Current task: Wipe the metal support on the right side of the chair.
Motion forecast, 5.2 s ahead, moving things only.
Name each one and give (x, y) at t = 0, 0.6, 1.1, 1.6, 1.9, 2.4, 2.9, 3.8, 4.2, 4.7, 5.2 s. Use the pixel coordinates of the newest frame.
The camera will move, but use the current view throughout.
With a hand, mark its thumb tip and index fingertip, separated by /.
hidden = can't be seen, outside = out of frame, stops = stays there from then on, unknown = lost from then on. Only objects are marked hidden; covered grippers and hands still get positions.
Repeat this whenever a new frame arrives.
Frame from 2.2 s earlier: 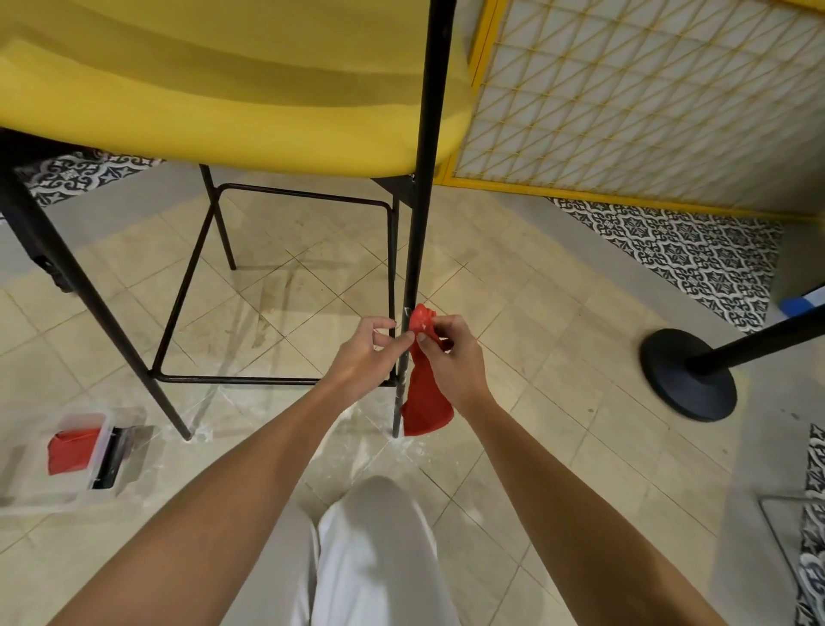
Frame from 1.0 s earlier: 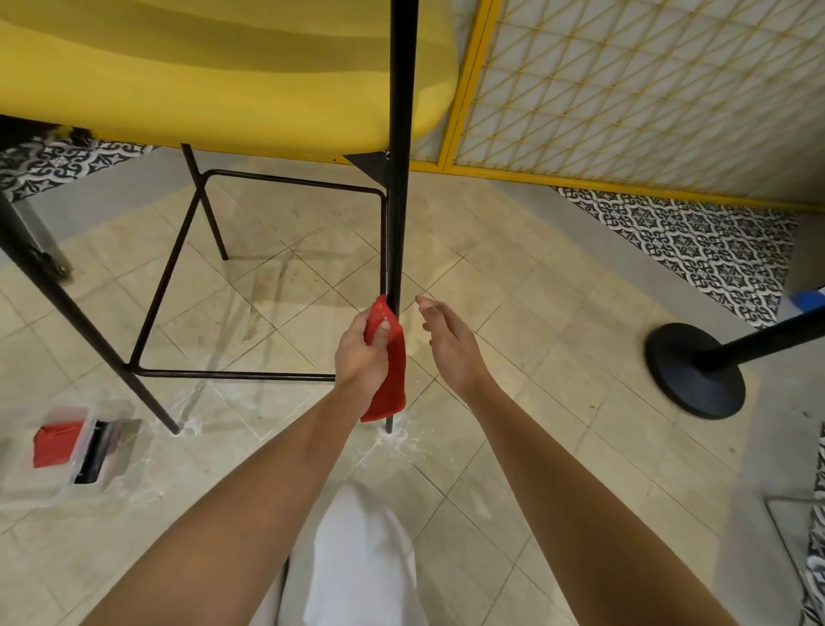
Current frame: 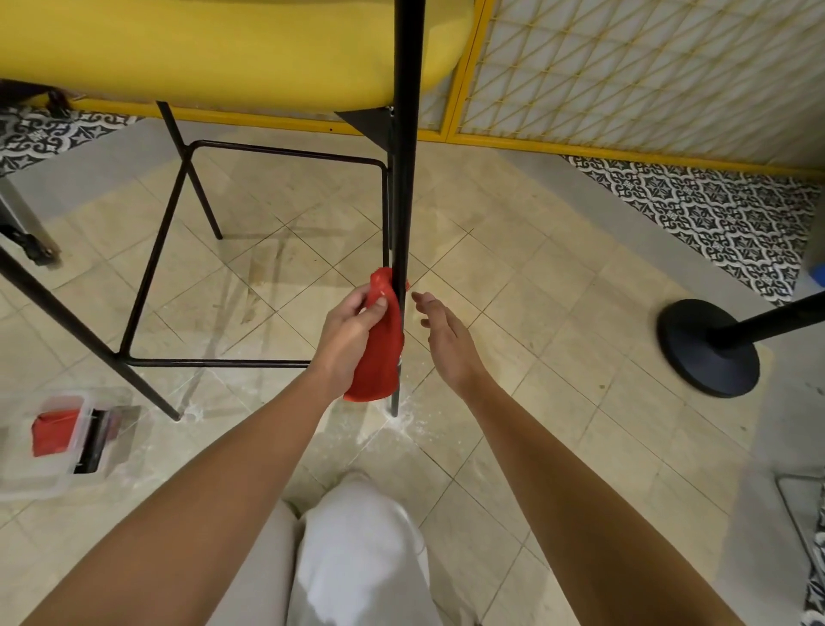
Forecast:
red cleaning cloth: (379, 342) (387, 366) (399, 361) (386, 361) (384, 387) (386, 383) (384, 419) (377, 398) (375, 401) (382, 414) (387, 417)
left hand: (386, 299)/(395, 290) (395, 328)/(396, 312) (404, 324)/(391, 302) (385, 315)/(395, 305) (387, 345)/(397, 338) (385, 346)/(396, 335) (390, 379)/(385, 373) (375, 356)/(377, 339) (380, 358)/(385, 342) (374, 359)/(377, 346) (374, 364)/(379, 351)
right hand: (428, 294)/(412, 292) (431, 301)/(416, 298) (427, 300)/(412, 298) (432, 312)/(419, 305) (430, 313)/(416, 314) (426, 325)/(404, 338) (402, 370)/(398, 364) (396, 360)/(399, 349) (394, 363)/(388, 355) (397, 383)/(395, 368) (397, 378)/(399, 363)

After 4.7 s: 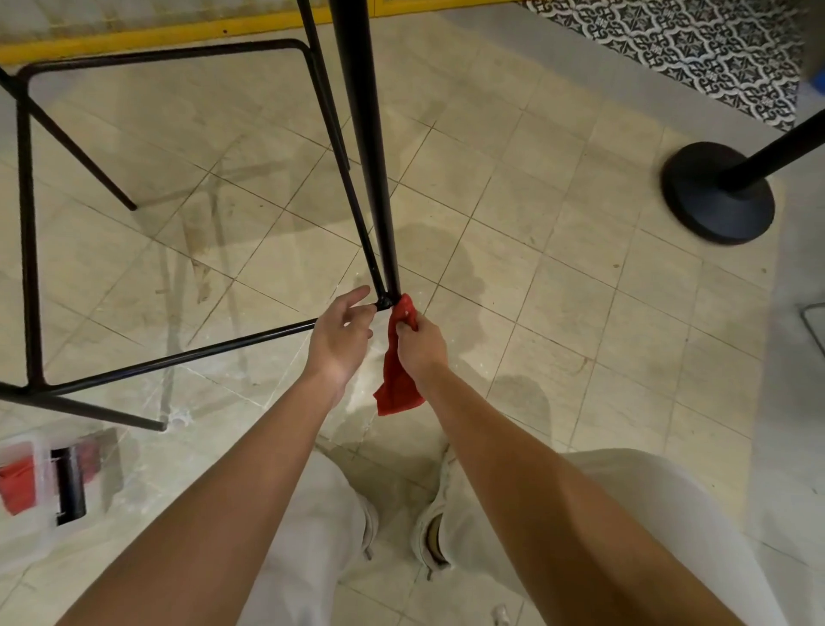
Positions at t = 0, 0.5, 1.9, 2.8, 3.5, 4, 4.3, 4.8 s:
red cleaning cloth: (396, 364) (403, 365) (388, 344) (383, 327) (377, 303) (382, 286) (387, 320) (387, 328)
left hand: (368, 302)/(367, 284) (370, 308)/(371, 290) (379, 295)/(369, 296) (371, 275)/(364, 271) (376, 248)/(368, 247) (385, 276)/(382, 271) (380, 294)/(374, 281) (365, 271)/(353, 270)
right hand: (404, 324)/(396, 306) (402, 317)/(398, 298) (408, 314)/(415, 281) (405, 318)/(406, 278) (412, 305)/(405, 258) (412, 309)/(402, 266) (420, 322)/(412, 275) (423, 329)/(418, 281)

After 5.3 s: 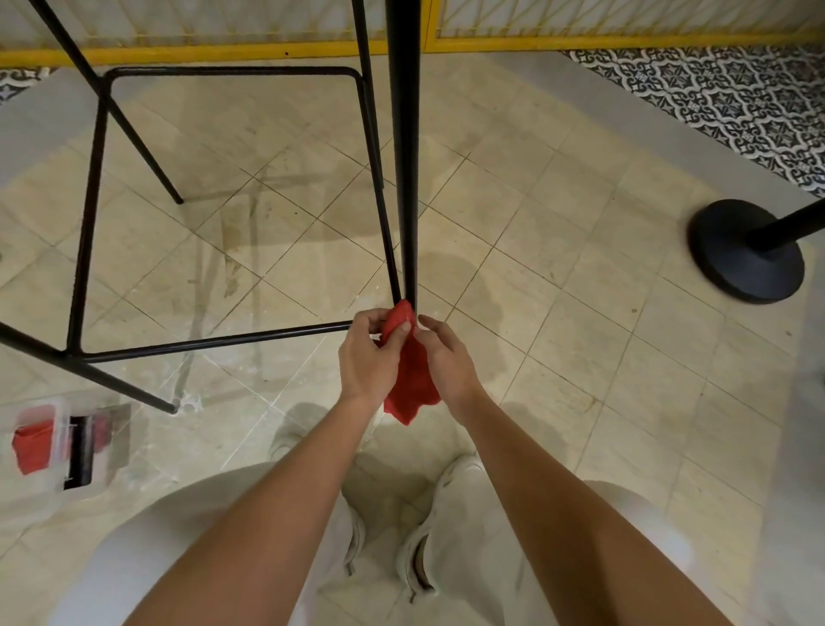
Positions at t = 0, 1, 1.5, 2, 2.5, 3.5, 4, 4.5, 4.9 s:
red cleaning cloth: (409, 367) (403, 363) (406, 362) (411, 377) (409, 369) (412, 380) (414, 395) (411, 366) (412, 372)
left hand: (406, 319)/(395, 312) (393, 338)/(394, 323) (394, 337)/(399, 324) (392, 347)/(393, 336) (402, 343)/(403, 339) (402, 349)/(403, 345) (422, 367)/(410, 363) (395, 331)/(389, 321) (398, 334)/(403, 332)
right hand: (414, 330)/(412, 318) (417, 337)/(414, 332) (422, 339)/(419, 332) (423, 353)/(418, 350) (421, 360)/(417, 347) (420, 362)/(419, 354) (418, 376)/(415, 368) (436, 350)/(431, 331) (441, 334)/(432, 331)

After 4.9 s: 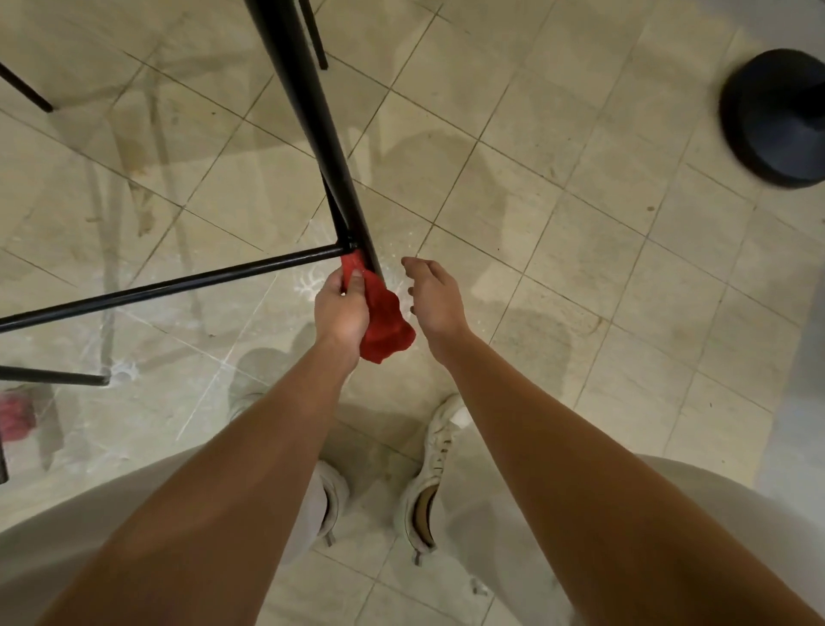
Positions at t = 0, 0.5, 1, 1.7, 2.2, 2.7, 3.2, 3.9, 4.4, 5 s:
red cleaning cloth: (379, 315) (383, 311) (388, 323) (391, 329) (388, 339) (396, 337) (375, 314) (372, 309) (363, 301) (315, 296)
left hand: (354, 267)/(362, 263) (355, 271)/(360, 262) (369, 299)/(376, 289) (372, 301)/(373, 293) (373, 305)/(370, 299) (373, 290)/(381, 290) (348, 277)/(357, 264) (345, 283)/(356, 266) (335, 274)/(347, 261) (275, 227)/(264, 200)
right hand: (411, 263)/(399, 260) (418, 262)/(407, 268) (416, 281)/(399, 289) (410, 287)/(394, 294) (394, 301)/(393, 305) (401, 307)/(410, 295) (384, 275)/(387, 268) (375, 260)/(376, 259) (365, 241)/(372, 248) (360, 245)/(336, 245)

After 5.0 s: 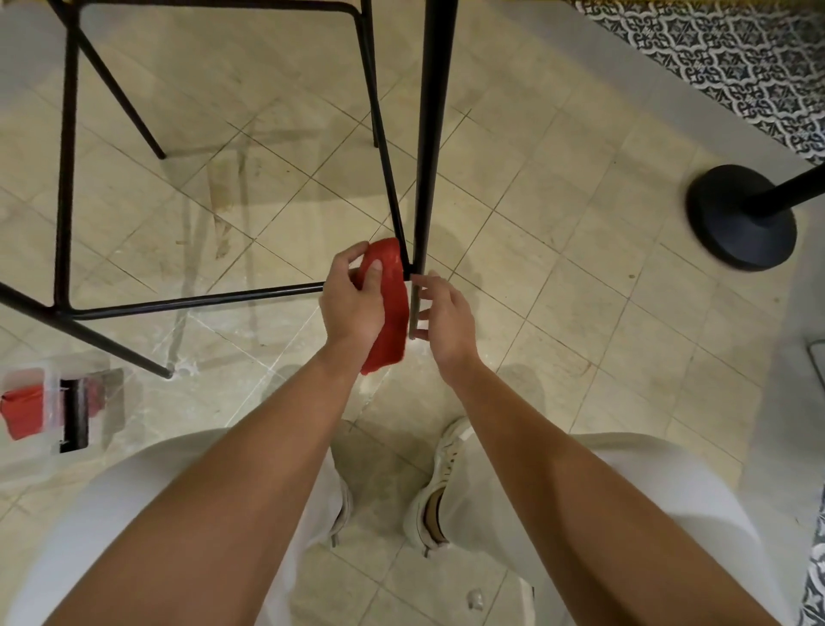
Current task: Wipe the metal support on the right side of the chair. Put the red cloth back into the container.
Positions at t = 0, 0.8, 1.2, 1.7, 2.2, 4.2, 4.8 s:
red cleaning cloth: (389, 305) (387, 287) (399, 282) (388, 288) (299, 313) (4, 411) (21, 403)
left hand: (373, 256)/(364, 238) (387, 258)/(377, 247) (403, 262)/(388, 248) (391, 272)/(386, 255) (292, 264)/(279, 254) outside (18, 409)/(15, 397)
right hand: (429, 272)/(407, 272) (452, 265)/(424, 273) (448, 262)/(424, 266) (432, 274)/(407, 280) (319, 290)/(335, 276) (26, 398)/(18, 405) (41, 413)/(30, 405)

